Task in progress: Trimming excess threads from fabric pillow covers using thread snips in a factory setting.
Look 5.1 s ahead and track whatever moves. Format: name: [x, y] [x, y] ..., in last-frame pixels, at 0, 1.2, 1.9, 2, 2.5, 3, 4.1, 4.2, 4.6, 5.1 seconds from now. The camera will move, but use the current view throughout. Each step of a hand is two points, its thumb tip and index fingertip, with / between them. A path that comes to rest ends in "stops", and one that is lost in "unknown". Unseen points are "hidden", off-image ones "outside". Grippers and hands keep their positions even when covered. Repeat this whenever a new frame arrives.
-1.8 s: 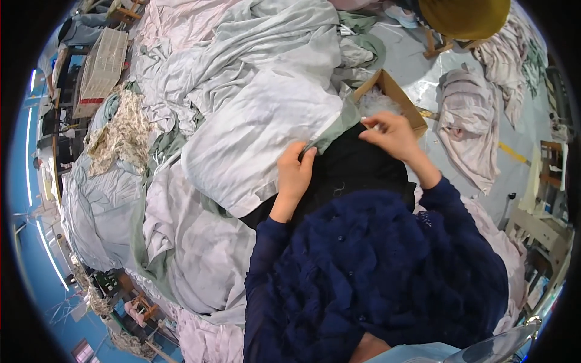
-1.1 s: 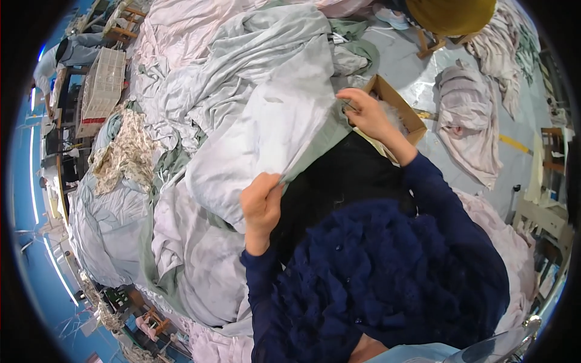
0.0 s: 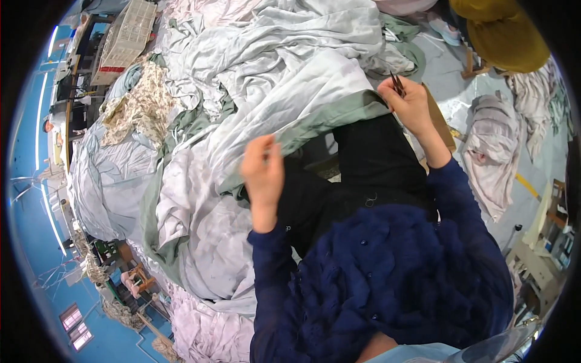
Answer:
white and green fabric cover: [300, 104] [293, 109] [319, 96] [321, 96] [316, 97] [321, 90] [258, 130] [221, 160] [194, 182] [256, 160]
black thread snips: [398, 86] [464, 128] [413, 110] [426, 113] [377, 75] [418, 57] [324, 82] [312, 86] [353, 75] [401, 67]
left hand: [276, 145]/[271, 136] [333, 118]/[329, 110] [292, 128]/[290, 131] [280, 135]/[280, 136] [257, 167]/[257, 164] [243, 154]/[244, 154] [179, 204]/[156, 191] [127, 238]/[87, 261] [72, 321]/[69, 315] [162, 312]/[157, 305]
right hand: [382, 89]/[381, 90] [461, 127]/[467, 123] [415, 119]/[419, 116] [425, 118]/[429, 113] [371, 73]/[373, 83] [405, 61]/[406, 65] [316, 90]/[311, 79] [308, 90]/[304, 80] [356, 49]/[356, 42] [396, 67]/[393, 61]

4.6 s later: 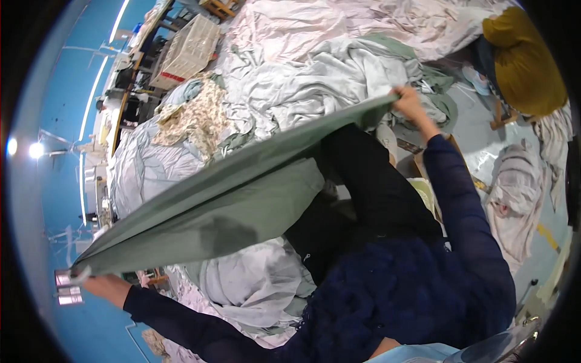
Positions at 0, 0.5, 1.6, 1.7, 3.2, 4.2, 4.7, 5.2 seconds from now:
white and green fabric cover: [245, 186] [295, 186] [317, 174] [316, 171] [294, 164] [273, 198] [235, 189] [288, 196]
black thread snips: [383, 126] [424, 120] [404, 145] [402, 146] [416, 51] [275, 165] [297, 95] [283, 137]
left hand: [85, 261]/[84, 257] [170, 298]/[167, 290] [358, 199]/[350, 190] [366, 197]/[354, 184] [207, 217]/[213, 220] [216, 143]/[227, 145] [135, 179]/[140, 180] [241, 129]/[248, 136]
right hand: [391, 102]/[391, 95] [420, 120]/[417, 115] [389, 145]/[393, 142] [387, 147]/[391, 144] [413, 63]/[412, 59] [269, 194]/[257, 159] [282, 121]/[281, 117] [272, 165]/[260, 139]

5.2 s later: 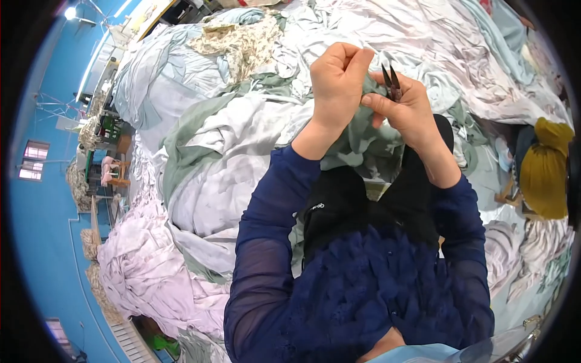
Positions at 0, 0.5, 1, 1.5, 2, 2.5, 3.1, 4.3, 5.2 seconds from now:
white and green fabric cover: [363, 136] [400, 115] [384, 62] [387, 152] [377, 160] [376, 162] [379, 156] [377, 151] [376, 151]
black thread snips: [392, 84] [498, 68] hidden [494, 171] [474, 184] [471, 188] [475, 192] [396, 185] [410, 186]
left hand: [364, 53]/[362, 63] [324, 124]/[322, 118] [236, 73]/[240, 66] [310, 155]/[312, 159] [313, 164]/[310, 171] [313, 171]/[311, 170] [369, 172]/[364, 169] [389, 187]/[393, 185] [386, 196]/[387, 193]
right hand: [369, 100]/[366, 74] [475, 66]/[474, 66] unknown

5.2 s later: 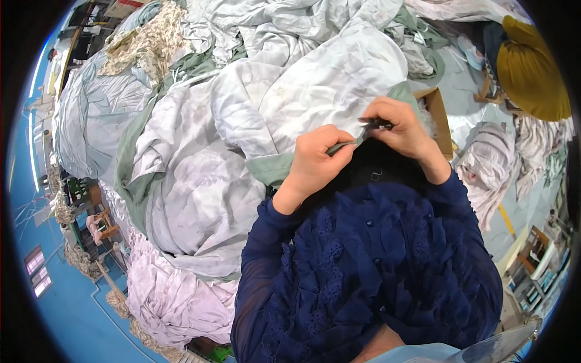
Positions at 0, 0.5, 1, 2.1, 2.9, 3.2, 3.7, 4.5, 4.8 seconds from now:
white and green fabric cover: [318, 95] [322, 97] [326, 99] [304, 108] [336, 96] [327, 96] [341, 105] [331, 95] [326, 92]
black thread snips: [378, 123] [410, 141] [423, 148] [341, 140] [502, 121] [505, 115] [479, 70] [445, 32] [442, 37]
left hand: [351, 147]/[351, 142] [320, 156]/[326, 156] [274, 154]/[277, 151] [290, 161]/[290, 164] [242, 123]/[233, 114] [218, 134]/[208, 128] [202, 167]/[201, 160] [226, 117]/[225, 117] [219, 115]/[219, 116]
right hand: [371, 134]/[366, 114] [403, 130]/[407, 128] [418, 136]/[422, 132] [353, 142]/[340, 125] [494, 108]/[494, 96] [497, 103]/[498, 92] [523, 58]/[519, 50] [433, 29]/[446, 37] [431, 33]/[440, 40]

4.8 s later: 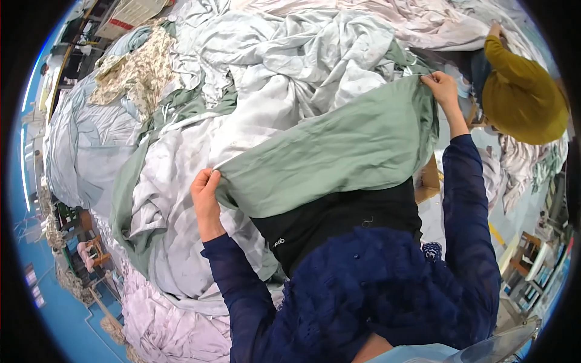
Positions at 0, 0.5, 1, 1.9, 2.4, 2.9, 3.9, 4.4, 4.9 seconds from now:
white and green fabric cover: [322, 150] [297, 162] [296, 165] [358, 117] [358, 180] [322, 151] [309, 144] stops
black thread snips: [434, 79] [409, 90] [356, 117] hidden hidden [425, 65] [309, 178] [316, 183] [326, 178]
left hand: [217, 172]/[218, 174] [216, 172]/[219, 173] [245, 193]/[241, 190] [257, 199]/[257, 194] [222, 262]/[220, 262] [275, 201]/[269, 199] [296, 188]/[296, 184] [297, 191]/[299, 189] [298, 191]/[301, 191]
right hand: [423, 76]/[432, 81] [372, 85]/[364, 84] [334, 127]/[341, 124] unknown

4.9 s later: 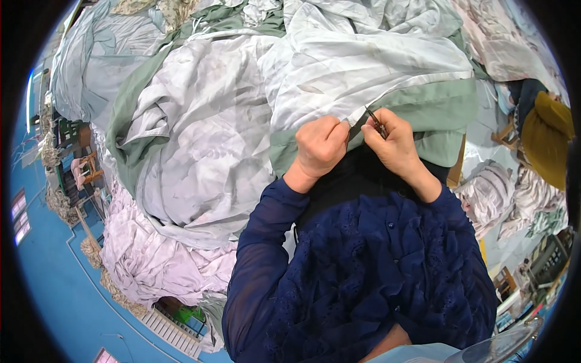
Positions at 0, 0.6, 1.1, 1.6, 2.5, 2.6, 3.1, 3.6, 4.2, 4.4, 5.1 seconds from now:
black thread snips: [377, 123] [369, 134] [369, 134] [369, 134] [372, 136] [372, 136] [371, 135] [372, 135] [376, 136] [382, 133] [398, 126]
right hand: [363, 131]/[367, 128] [367, 138]/[367, 126] [367, 139]/[368, 126] [368, 138]/[369, 127] [370, 138]/[372, 128] [371, 138]/[372, 128] [369, 140]/[372, 129] [369, 138]/[371, 129] [373, 139]/[374, 126] [370, 136]/[373, 124] [387, 125]/[390, 126]

